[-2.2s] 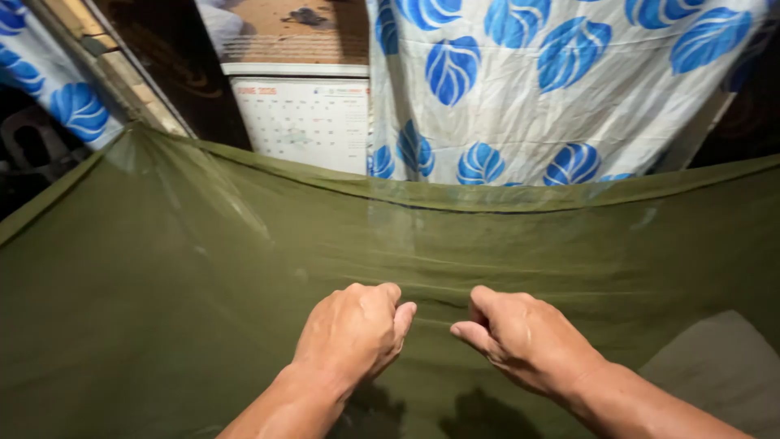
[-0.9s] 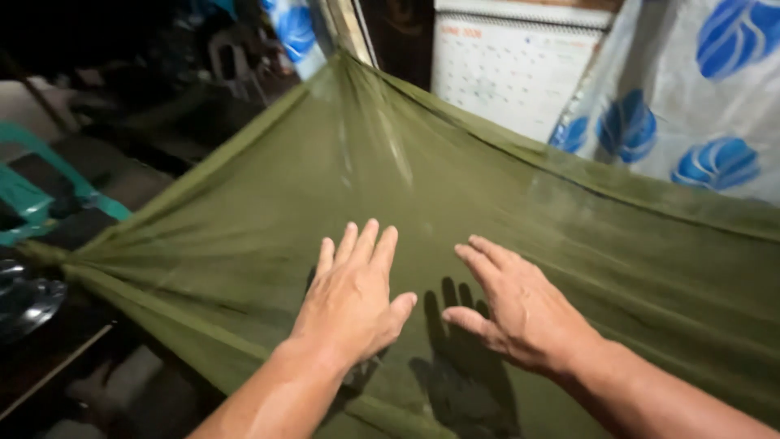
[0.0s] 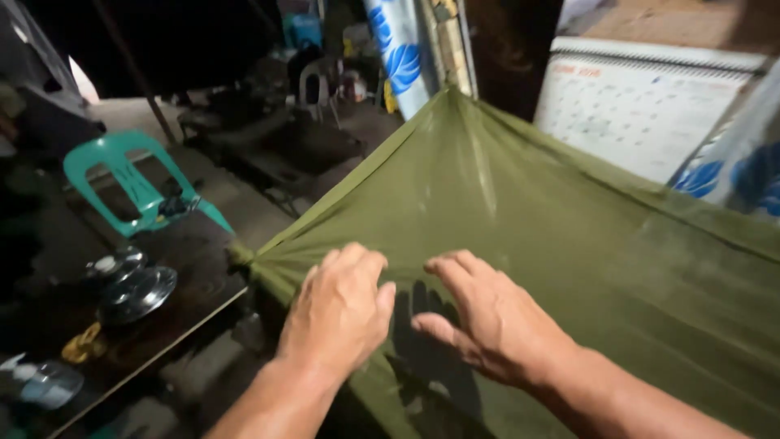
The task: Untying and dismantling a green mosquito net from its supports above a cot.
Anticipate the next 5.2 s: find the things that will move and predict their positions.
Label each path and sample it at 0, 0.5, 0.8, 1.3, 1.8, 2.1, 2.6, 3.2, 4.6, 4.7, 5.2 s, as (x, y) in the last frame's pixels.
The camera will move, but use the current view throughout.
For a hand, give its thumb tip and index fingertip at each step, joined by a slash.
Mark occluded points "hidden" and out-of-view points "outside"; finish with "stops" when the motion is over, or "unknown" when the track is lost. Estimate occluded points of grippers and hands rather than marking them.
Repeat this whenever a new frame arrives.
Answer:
green mosquito net: (536, 280) (536, 280) (460, 256) (449, 248) (450, 248) (451, 252) (457, 251) (481, 251) (461, 253) stops
left hand: (390, 288)/(382, 264) (291, 253)/(281, 221) (246, 253)/(238, 232) (241, 276)/(244, 252) (237, 249)/(243, 247) (261, 226)/(267, 233) (263, 234)/(262, 225) (270, 253)/(275, 252) (248, 210)/(257, 219) (249, 192)/(256, 196) (214, 238)/(214, 207)
right hand: (421, 324)/(432, 269) (314, 305)/(328, 262) (280, 290)/(297, 254) (266, 288)/(278, 255) (277, 274)/(283, 263) (280, 273)/(288, 275) (312, 236)/(309, 248) (364, 190)/(364, 197) (312, 287)/(316, 259) (308, 291)/(315, 253) (302, 314)/(317, 254)

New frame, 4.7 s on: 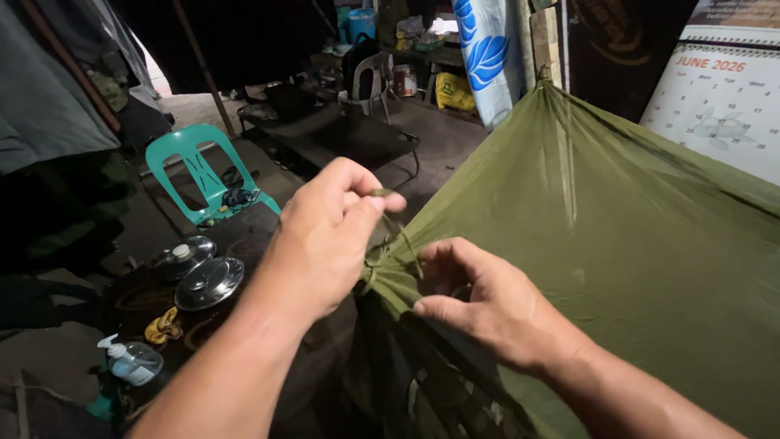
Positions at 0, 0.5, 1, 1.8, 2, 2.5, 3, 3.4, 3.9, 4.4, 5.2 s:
green mosquito net: (579, 268) (574, 267) (564, 267) (569, 270) (567, 271) (570, 271) (564, 263) (567, 262) (575, 257) (612, 279) (698, 302)
left hand: (371, 196)/(375, 200) (321, 244)/(316, 209) (364, 290)/(361, 238) (354, 282)/(347, 268) (345, 254)/(332, 247) (323, 251)/(324, 256) (347, 243)/(345, 252) (332, 264)/(342, 260) (369, 219)/(371, 204) (498, 319)/(485, 270) (582, 300)/(592, 288)
right hand: (421, 307)/(422, 263) (418, 333)/(430, 266) (409, 309)/(407, 281) (412, 287)/(420, 277) (411, 289)/(416, 278) (420, 281)/(421, 268) (369, 295)/(367, 243) (376, 280)/(392, 267) (407, 252)/(429, 254) (646, 185)/(634, 195) (591, 313)/(585, 272)

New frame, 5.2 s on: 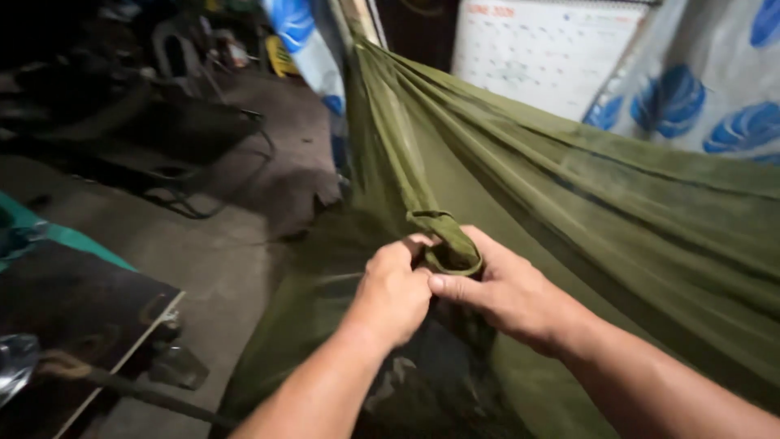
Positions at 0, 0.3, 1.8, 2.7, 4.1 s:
green mosquito net: (518, 238) (530, 247) (509, 251) (524, 248) (575, 253)
left hand: (432, 264)/(440, 247) (517, 232)/(532, 220) (462, 271)/(452, 248) (443, 203)/(464, 188) (460, 193)/(475, 176)
right hand: (438, 277)/(428, 236) (502, 279)/(498, 251) (494, 296)/(487, 275) (491, 268)/(493, 231) (527, 429)/(561, 308)

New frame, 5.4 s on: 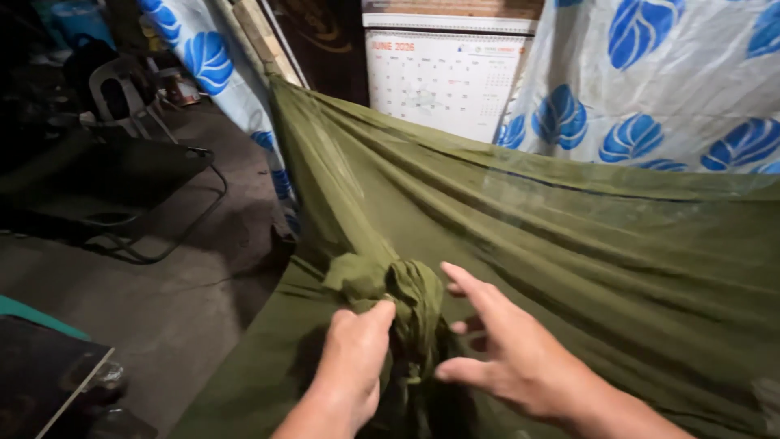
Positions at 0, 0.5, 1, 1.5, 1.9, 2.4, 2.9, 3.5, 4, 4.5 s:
green mosquito net: (475, 268) (443, 268) (434, 244) (450, 243) (455, 232) (458, 228) (455, 238) (436, 246) (440, 237) (440, 239)
left hand: (389, 308)/(397, 321) (376, 310)/(377, 306) (394, 316)/(381, 254) (387, 277)/(397, 267) (397, 292)/(399, 266) (422, 284)/(421, 279) (386, 279)/(387, 275) (372, 298)/(373, 294) (385, 267)/(384, 260) (373, 253)/(369, 244)
right hand: (445, 374)/(448, 272) (421, 293)/(404, 289) (405, 276)/(397, 284) (411, 304)/(422, 288) (427, 288)/(415, 270) (445, 284)/(419, 274) (456, 250)/(454, 267) (437, 241)/(439, 267) (439, 232)/(449, 251) (438, 249)/(430, 263)

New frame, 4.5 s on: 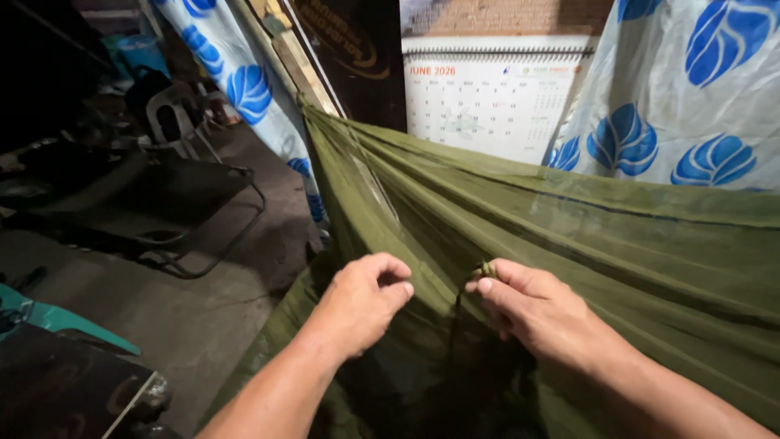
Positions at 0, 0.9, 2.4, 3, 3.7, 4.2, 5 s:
green mosquito net: (481, 274) (440, 225) (435, 216) (412, 219) (410, 226) (411, 232) (413, 234)
left hand: (408, 288)/(404, 275) (325, 156)/(325, 154) (318, 120)/(315, 99) (312, 108)/(313, 102) (321, 117)/(313, 105) (308, 98)/(310, 101) (309, 116)/(307, 103)
right hand: (479, 286)/(470, 300) (403, 246)/(403, 267) (354, 163)/(351, 167) (331, 144)/(327, 146) (334, 154)/(329, 155) (341, 159)/(339, 163) (345, 162)/(341, 166)

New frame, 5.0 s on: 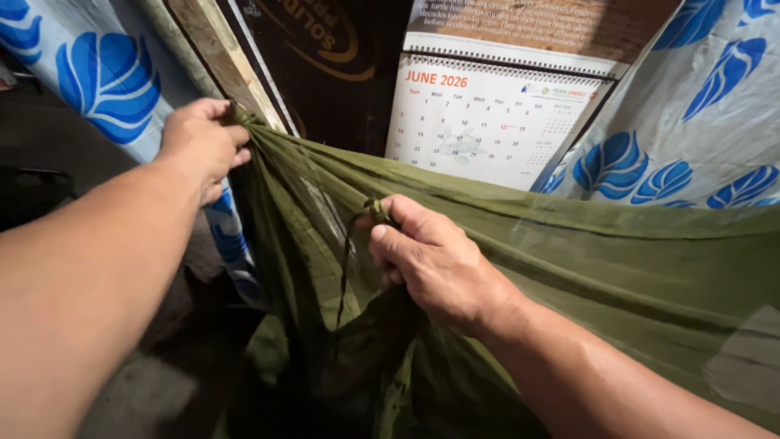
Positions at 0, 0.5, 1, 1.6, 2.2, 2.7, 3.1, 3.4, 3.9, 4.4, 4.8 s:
green mosquito net: (451, 317) (447, 321) (446, 318) (445, 322) (445, 326) (440, 324) (445, 324) (444, 325) (446, 325) (441, 326) (447, 341)
left hand: (249, 130)/(245, 108) (238, 146)/(227, 142) (273, 211)/(271, 214) (259, 129)/(246, 104) (240, 91)/(232, 97) (247, 85)/(247, 81) (209, 111)/(206, 105) (257, 97)/(257, 94) (156, 79)/(162, 83) (205, 88)/(205, 78) (335, 117)/(329, 101)
right hand: (372, 234)/(358, 237) (373, 239)/(366, 243) (374, 240)/(362, 245) (375, 243)/(364, 246) (371, 246)/(359, 247) (369, 253)/(365, 266) (387, 257)/(375, 260) (385, 260)/(372, 262) (392, 266)/(379, 269) (386, 262)/(375, 268) (400, 253)/(387, 253)

